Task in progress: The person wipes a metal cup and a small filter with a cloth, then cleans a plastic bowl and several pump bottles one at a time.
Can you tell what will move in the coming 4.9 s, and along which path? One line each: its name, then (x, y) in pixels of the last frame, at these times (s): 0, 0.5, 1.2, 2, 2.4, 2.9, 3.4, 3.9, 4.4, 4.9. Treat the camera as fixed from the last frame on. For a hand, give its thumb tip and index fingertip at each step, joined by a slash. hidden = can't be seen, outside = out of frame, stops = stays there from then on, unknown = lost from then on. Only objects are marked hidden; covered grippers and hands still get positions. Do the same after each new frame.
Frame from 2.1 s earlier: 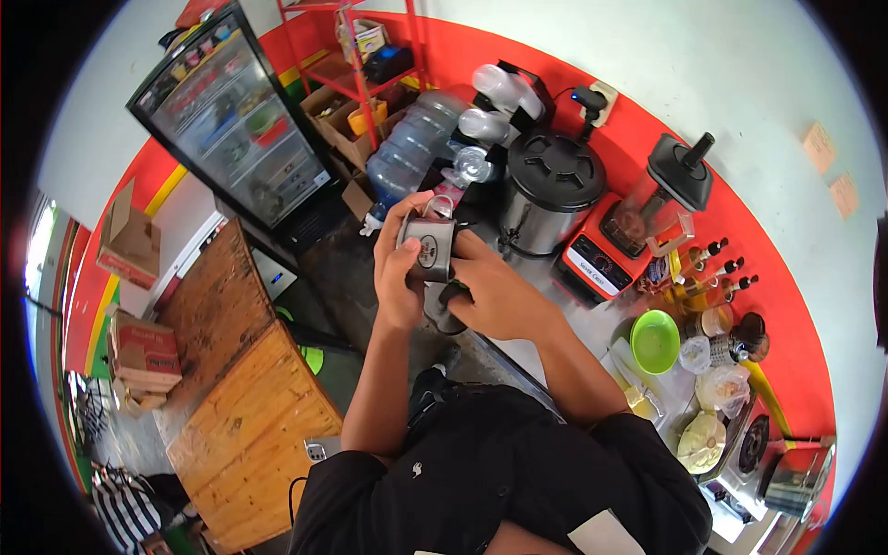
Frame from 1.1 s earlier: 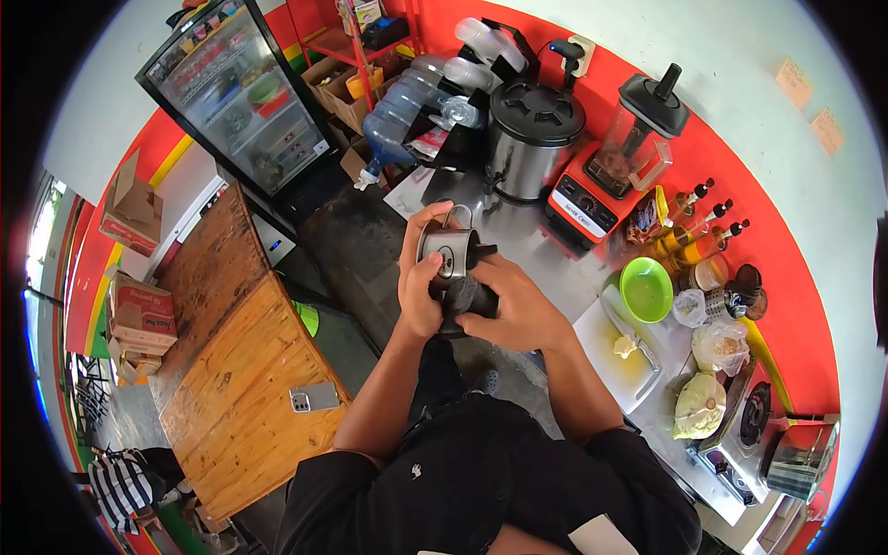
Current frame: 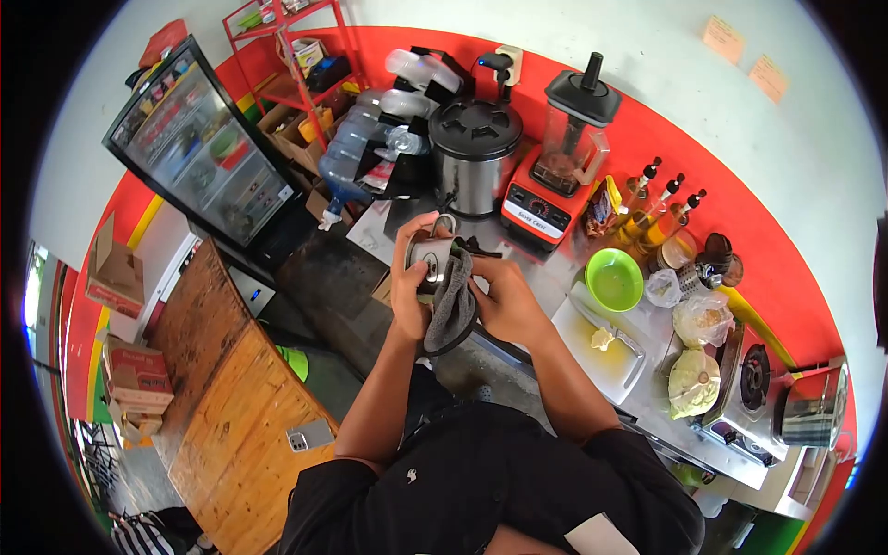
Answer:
small metal cup: (431, 261) (426, 228) (427, 215) (440, 252) (435, 232) stops
grey and green cloth: (452, 298) (452, 263) (456, 199) (472, 252) (465, 246) (434, 263) (381, 246) (359, 241) (465, 263) (505, 285)
small round metal filter: hidden hidden hidden hidden (401, 235) (369, 243) (338, 250) (334, 231) (422, 224) (430, 226)
left hand: (420, 260)/(433, 215) (427, 242)/(424, 188) (410, 188)/(446, 191) (420, 240)/(413, 232) (403, 241)/(404, 234) (369, 249)/(368, 243) (338, 254)/(337, 250) (331, 235)/(330, 231) (424, 227)/(427, 221) (433, 228)/(435, 223)
right hand: (460, 288)/(451, 278) (467, 255)/(446, 227) (485, 206)/(468, 179) (427, 265)/(446, 242) (439, 256)/(457, 233) (421, 292)/(428, 268) (371, 268)/(376, 241) (371, 239)/(369, 235) (473, 265)/(471, 254) (514, 289)/(516, 277)

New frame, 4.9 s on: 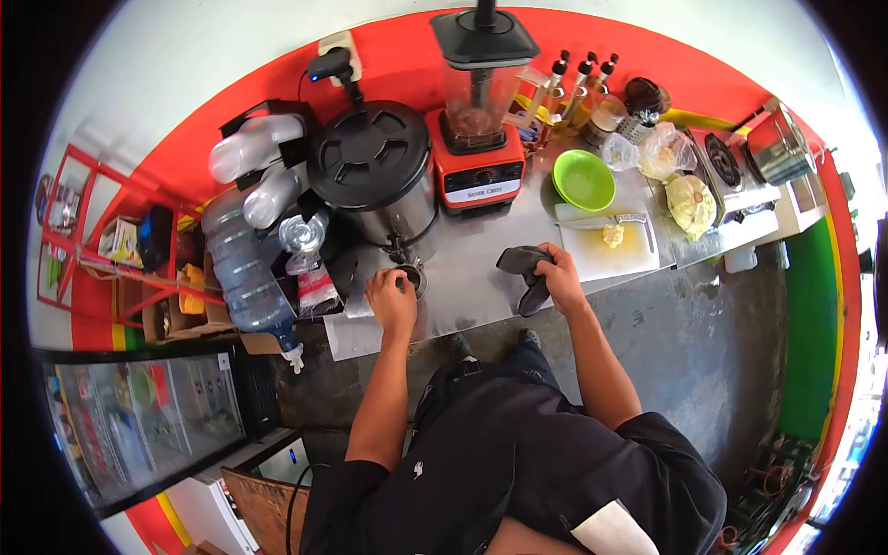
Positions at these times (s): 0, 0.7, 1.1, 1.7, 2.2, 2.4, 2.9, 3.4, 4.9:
grey and green cloth: (526, 272) (577, 231) (606, 227) (632, 214) (651, 170) (639, 157) (601, 164) (616, 121) (677, 95)
green plastic bowl: (583, 180) (583, 180) (592, 176) (638, 166) (680, 160) stops
brown sauce pouch with white cap: (525, 130) (525, 130) (525, 130) (525, 130) (529, 138) (523, 134) (549, 169) (583, 141) (633, 64)
left hand: (405, 280)/(403, 275) (559, 214)/(559, 194) (566, 198)/(544, 185) (590, 189)/(573, 172) (564, 148)/(552, 121) (554, 143)/(540, 126) (571, 157)/(559, 150) (620, 139)/(613, 148) (679, 77)/(662, 53)
right hand: (537, 269)/(528, 257) (583, 219)/(588, 204) (620, 212)/(624, 201) (642, 197)/(643, 188) (657, 159)/(652, 143) (648, 154)/(639, 135) (607, 171)/(594, 145) (626, 107)/(618, 89) (674, 118)/(673, 94)

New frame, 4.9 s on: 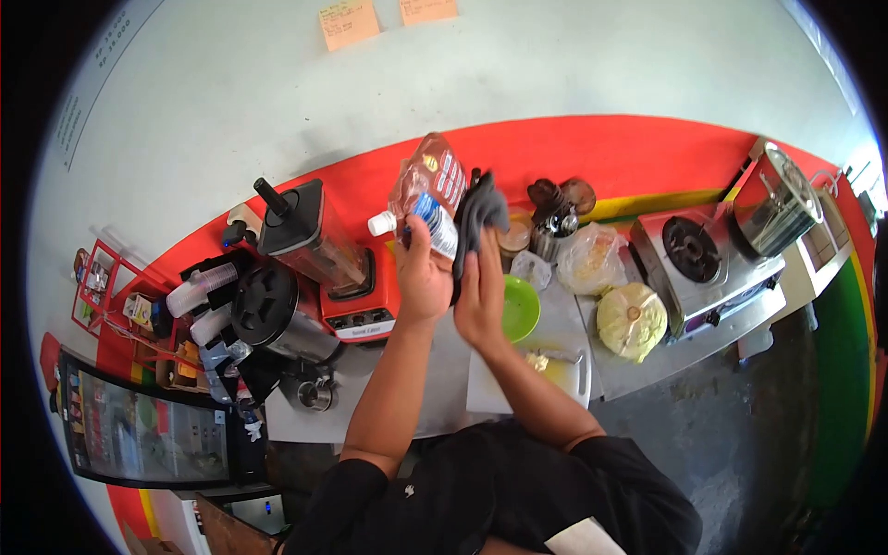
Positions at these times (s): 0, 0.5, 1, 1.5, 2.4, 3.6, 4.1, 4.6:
grey and green cloth: (477, 222) (516, 158) (494, 178) (480, 282) (461, 242) (438, 281) (415, 321) (429, 354)
brown sauce pouch with white cap: (429, 197) (479, 219) (463, 243) (437, 214) (452, 206) hidden (397, 272) (397, 327)
left hand: (406, 222)/(418, 183) (461, 241)/(479, 221) (430, 234)/(459, 209) (365, 205)/(420, 190) (452, 238)/(454, 216) (408, 246)/(448, 235) (380, 259)/(397, 251) (416, 334)/(377, 301)
right hand: (468, 259)/(474, 222) (505, 188)/(518, 150) (457, 221)/(453, 197) (483, 265)/(477, 224) (457, 245)/(447, 212) (420, 251)/(421, 216) (408, 343)/(406, 295) (427, 367)/(428, 346)

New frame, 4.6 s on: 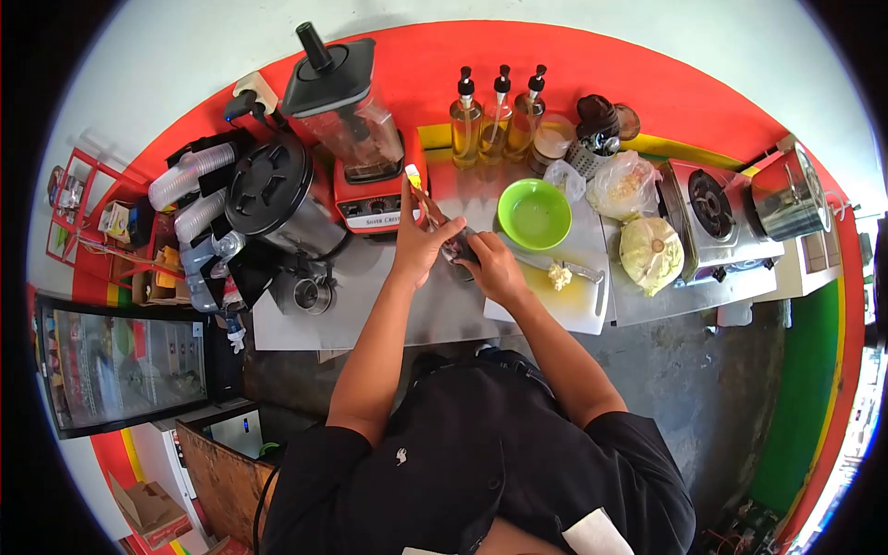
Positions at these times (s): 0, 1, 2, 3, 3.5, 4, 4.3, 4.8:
grey and green cloth: (465, 248) (544, 314) (577, 370) (461, 376) (434, 373) (407, 366) (406, 365) (422, 357)
brown sauce pouch with white cap: (431, 215) (426, 242) stops
white cutting board with knife and cabbage piece: (549, 283) (549, 283) (526, 318) (403, 330) (376, 324) (358, 317) stops
left hand: (463, 222)/(411, 184) (486, 318)/(472, 301) (468, 323)/(458, 317) (353, 340)/(341, 330) (334, 339)/(319, 327) (323, 329)/(304, 304) (318, 333)/(299, 304) (319, 341)/(312, 324)
right hand: (460, 263)/(465, 239) (554, 277)/(566, 279) (576, 346)/(575, 346) (455, 357)/(472, 345) (425, 350)/(441, 327) (403, 345)/(410, 326) (400, 340)/(408, 321) (415, 333)/(426, 314)

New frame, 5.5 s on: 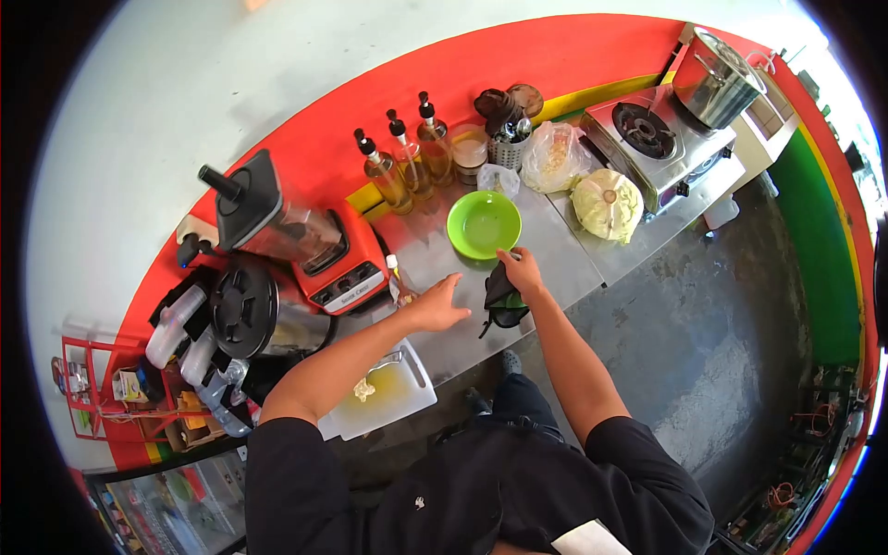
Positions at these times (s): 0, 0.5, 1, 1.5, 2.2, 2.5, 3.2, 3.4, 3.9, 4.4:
grey and green cloth: (504, 297) (508, 289) (513, 303) (422, 414) (444, 420) (432, 416) (429, 374) (438, 325) (388, 199) (386, 210)
green plastic bowl: (483, 225) (484, 224) (473, 248) (353, 378) (398, 388) (388, 382) (396, 388) stops
left hand: (468, 311)/(457, 276) (483, 280)/(464, 247) (448, 328)/(448, 283) (355, 454)/(344, 423) (384, 443)/(386, 415) (373, 437)/(374, 410) (398, 405)/(396, 371) (437, 347)/(420, 291) (382, 183)/(379, 186) (379, 194)/(361, 188)
right hand: (498, 250)/(507, 251) (504, 246)/(504, 247) (505, 268)/(500, 269) (398, 381)/(396, 380) (427, 398)/(426, 395) (413, 394)/(415, 386) (441, 347)/(437, 335) (455, 306)/(445, 288) (486, 182)/(483, 179) (378, 174)/(377, 135)

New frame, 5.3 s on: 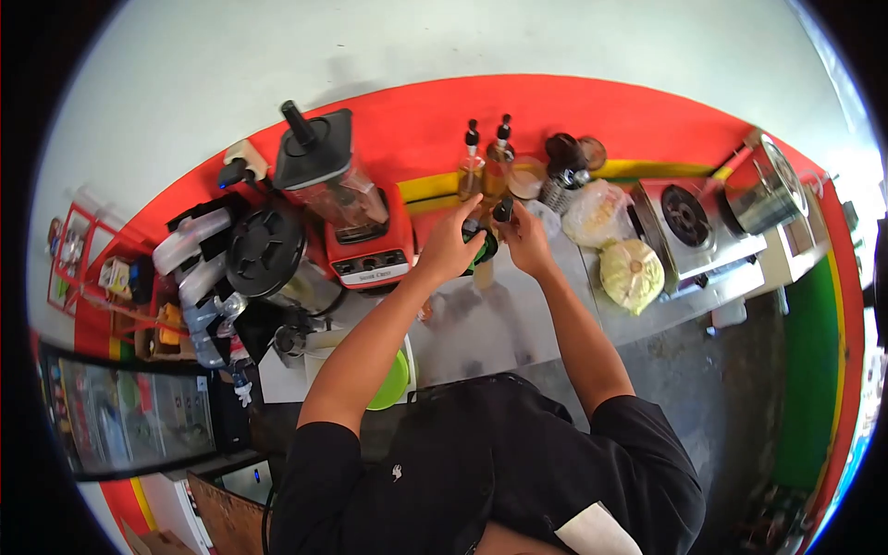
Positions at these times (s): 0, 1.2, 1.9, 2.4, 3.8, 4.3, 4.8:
grey and green cloth: (477, 246) (514, 250) (451, 214) (452, 224) (467, 274) (445, 233) (464, 197)
glass pump bottle of yellow syrup: (491, 243) (580, 275) stops
clear glass pump bottle with a little syrup: (472, 166) (472, 166) (471, 166) (480, 181) (544, 279) stops
left hand: (484, 233)/(479, 195) (522, 234)/(526, 208) (446, 195)/(443, 168) (450, 207)/(446, 179) (490, 238)/(472, 211) (468, 203)/(458, 187) (475, 173)/(465, 172)
right hand: (498, 224)/(501, 215) (536, 289)/(546, 295) (462, 140)/(480, 126) (475, 166)/(489, 157) (514, 283)/(519, 267) (525, 162)/(524, 149) (520, 147)/(515, 121)

